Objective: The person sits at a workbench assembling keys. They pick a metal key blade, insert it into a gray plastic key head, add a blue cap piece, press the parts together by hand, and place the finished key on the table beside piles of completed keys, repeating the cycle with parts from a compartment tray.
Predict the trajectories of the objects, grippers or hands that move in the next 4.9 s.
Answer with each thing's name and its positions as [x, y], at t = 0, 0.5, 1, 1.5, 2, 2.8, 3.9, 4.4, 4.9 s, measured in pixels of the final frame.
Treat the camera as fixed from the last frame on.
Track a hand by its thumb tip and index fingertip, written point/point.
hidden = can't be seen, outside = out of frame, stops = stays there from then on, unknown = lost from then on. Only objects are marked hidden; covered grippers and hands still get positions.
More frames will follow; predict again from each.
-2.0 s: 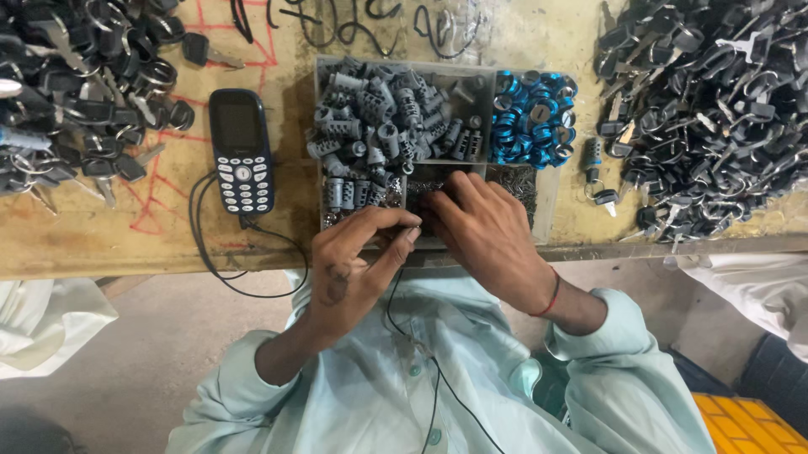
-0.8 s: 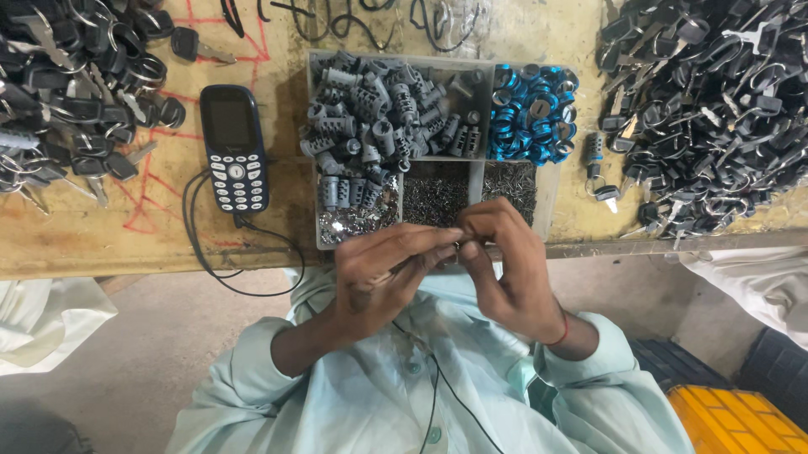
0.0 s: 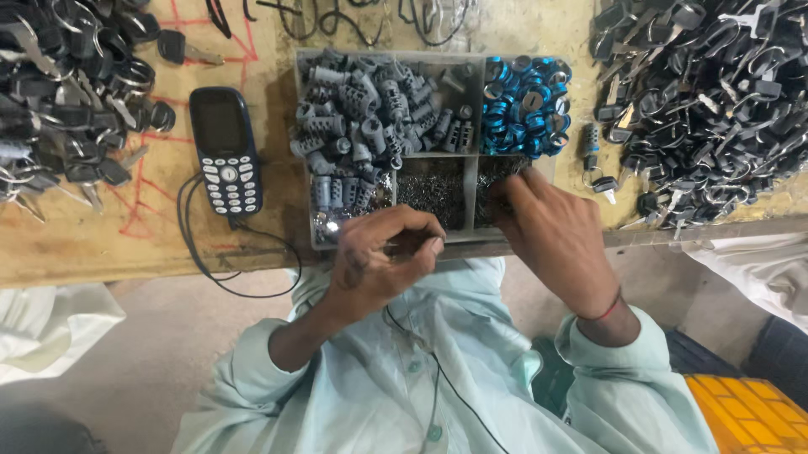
gray slotted cylinder: [453, 135] [453, 135] [453, 135] [453, 135] [453, 135] hidden [462, 236] [454, 240] [456, 233]
left hand: [436, 241]/[436, 233] [443, 246]/[441, 234] [461, 251]/[467, 242] [453, 241]/[453, 231] [460, 253]/[465, 242] [437, 248]/[440, 245] [453, 251]/[444, 246] [445, 247]/[436, 245] [437, 234]/[435, 232]
right hand: [498, 218]/[504, 200] [517, 211]/[514, 198] [476, 257]/[481, 246] [543, 213]/[548, 213] [478, 257]/[485, 247] [464, 115]/[463, 101] [482, 233]/[465, 216] [477, 248]/[455, 226] [471, 233]/[466, 214]

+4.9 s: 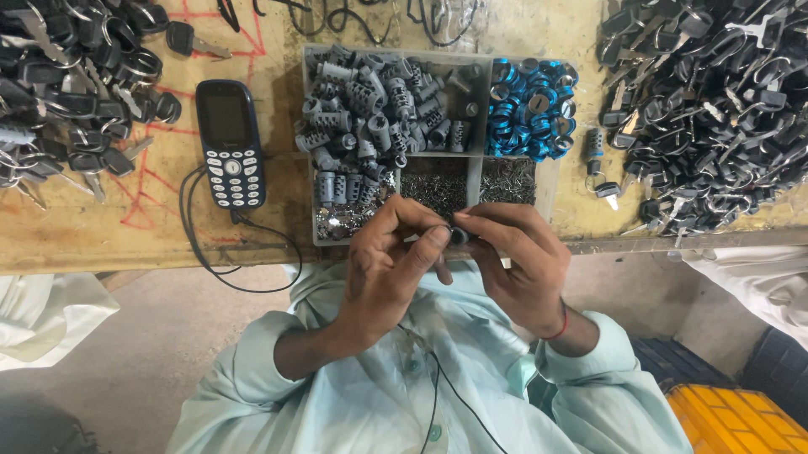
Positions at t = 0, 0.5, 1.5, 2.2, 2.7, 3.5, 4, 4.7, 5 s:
black keys on a ring with a blue-capped gray cylinder: [600, 172] [600, 172] [600, 172] [600, 172] [600, 172] [620, 191] [469, 231] [467, 244] [466, 242]
gray slotted cylinder: [457, 233] [455, 243] [463, 243] [459, 245] [455, 246] [456, 251] hidden hidden hidden
shiny blue cap: hidden hidden hidden [559, 152] [465, 244] [466, 251] [465, 259] [464, 269] [461, 267]
left hand: [438, 235]/[436, 232] [443, 248]/[437, 241] [464, 277]/[447, 234] [447, 244]/[455, 236] [454, 267]/[456, 254] [451, 250]/[467, 230] [455, 257]/[454, 235] [460, 276]/[462, 252] [458, 271]/[460, 246]
right hand: [472, 234]/[467, 215] [466, 239]/[468, 228] [462, 244]/[467, 224] [563, 157]/[564, 139] [477, 246]/[486, 234] [594, 196]/[624, 178] [462, 263]/[501, 235] [450, 279]/[484, 235] [447, 274]/[475, 230]

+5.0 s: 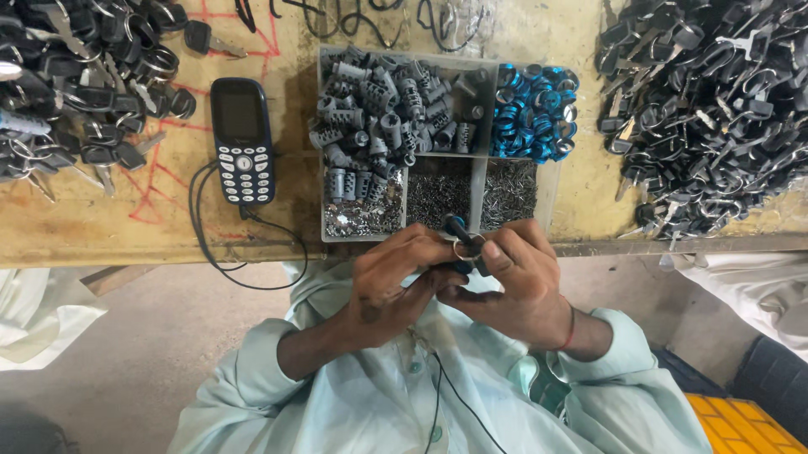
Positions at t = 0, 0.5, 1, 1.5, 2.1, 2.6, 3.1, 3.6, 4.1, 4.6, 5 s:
black keys on a ring with a blue-capped gray cylinder: [468, 242] [478, 240] [477, 234] outside stops
gray slotted cylinder: hidden hidden [470, 257] outside stops
shiny blue cap: [462, 267] [467, 258] [475, 256] outside stops
left hand: [460, 271]/[463, 246] [458, 264]/[461, 261] [462, 261]/[464, 248] [388, 234]/[388, 222] [375, 245]/[377, 227] [400, 245]/[396, 235] [440, 237]/[447, 222] [439, 253]/[449, 241] [437, 238]/[436, 223] [441, 235]/[441, 220] [441, 237]/[444, 227]
right hand: [447, 275]/[478, 230] [503, 259]/[515, 243] [456, 276]/[484, 214] [521, 188]/[540, 175] [438, 218]/[451, 207] [445, 222]/[449, 208] [464, 238]/[456, 236] [459, 250]/[457, 242] [463, 230]/[473, 208] [460, 225]/[461, 213] [456, 229]/[456, 213]

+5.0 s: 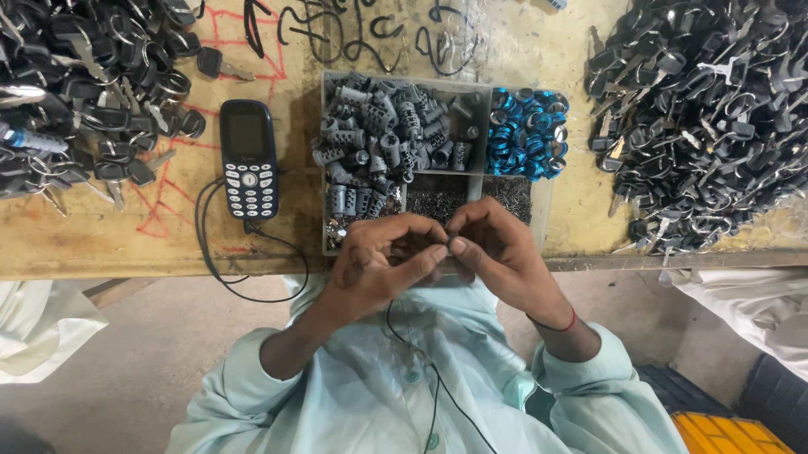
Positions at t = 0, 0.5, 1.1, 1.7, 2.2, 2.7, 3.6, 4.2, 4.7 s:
gray slotted cylinder: [461, 155] [461, 155] [461, 155] [461, 155] [461, 155] [461, 155] [466, 209] [469, 240] [463, 248]
left hand: [440, 251]/[443, 241] [435, 251]/[436, 245] [440, 251]/[443, 243] [443, 263]/[447, 254] [434, 267]/[438, 260] [426, 262]/[430, 261] [435, 253]/[440, 254] [441, 266]/[446, 260] [448, 260]/[442, 256]
right hand: [455, 243]/[454, 228] [497, 233]/[506, 224] [474, 255]/[479, 246] [462, 265]/[466, 255] [454, 260]/[455, 252] [458, 191]/[457, 170] [470, 233]/[443, 194] [468, 250]/[466, 219] [477, 250]/[457, 225]

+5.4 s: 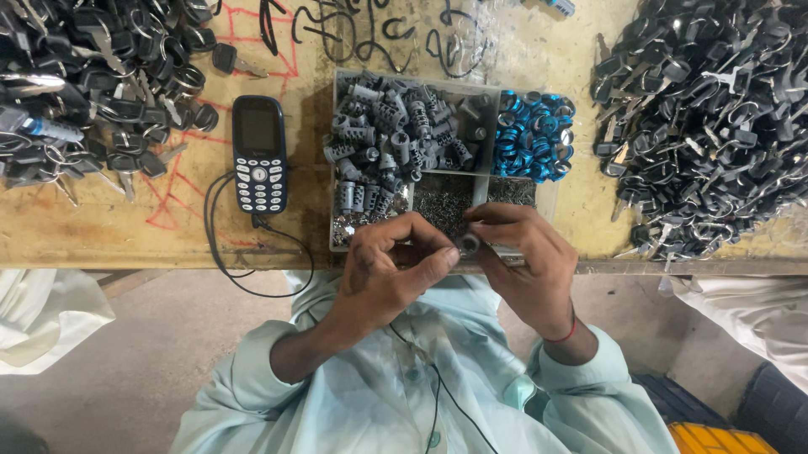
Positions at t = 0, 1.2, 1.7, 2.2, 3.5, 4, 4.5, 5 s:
gray slotted cylinder: [467, 242] hidden hidden [474, 249] [441, 246] hidden hidden hidden
shiny blue cap: hidden hidden [560, 169] [488, 253] [455, 249] [462, 258] hidden hidden
black-headed keys on a ring: hidden hidden hidden hidden [624, 166] [491, 252] [484, 267] hidden
left hand: [452, 256]/[445, 255] [452, 260]/[454, 241] [457, 253]/[458, 243] [455, 269]/[473, 253] [450, 255]/[460, 233] [441, 263]/[461, 238] [448, 287]/[463, 271] [410, 245]/[403, 238]
right hand: [470, 242]/[479, 225] [498, 238]/[489, 228] [576, 151]/[581, 160] [500, 268]/[491, 244] [606, 153]/[622, 147] [505, 265]/[498, 240] [505, 287]/[487, 235] [591, 215]/[627, 178]

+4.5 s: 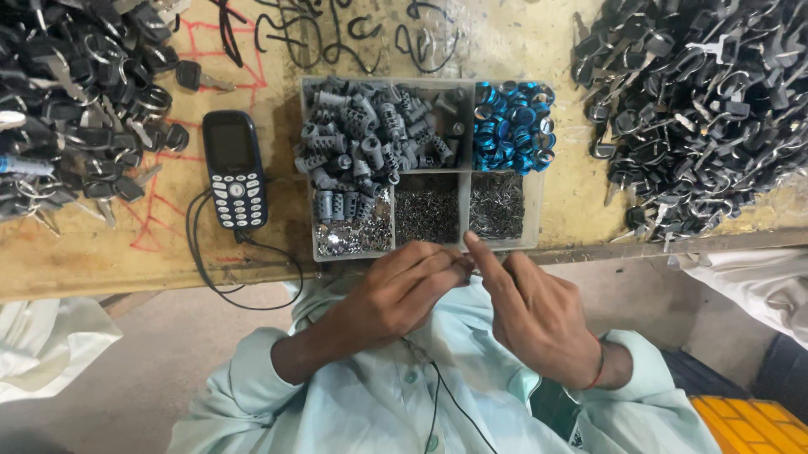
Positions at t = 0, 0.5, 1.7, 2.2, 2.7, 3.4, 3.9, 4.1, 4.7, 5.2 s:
black-headed keys on a ring: [477, 264] hidden [545, 178] stops
left hand: [444, 286]/[457, 269] [402, 247]/[393, 241] [380, 249]/[378, 225] [434, 246]/[442, 232] [438, 252]/[450, 235] [433, 254]/[437, 247] [438, 262]/[438, 252] [446, 260]/[444, 249] stops
right hand: [503, 281]/[478, 231] [586, 201]/[620, 160] [460, 223]/[458, 214] [465, 244]/[462, 234] [458, 250]/[458, 240] [496, 230]/[502, 220] [514, 214]/[519, 205] [488, 252]/[492, 242] [471, 260]/[476, 253] [469, 259]/[475, 253]

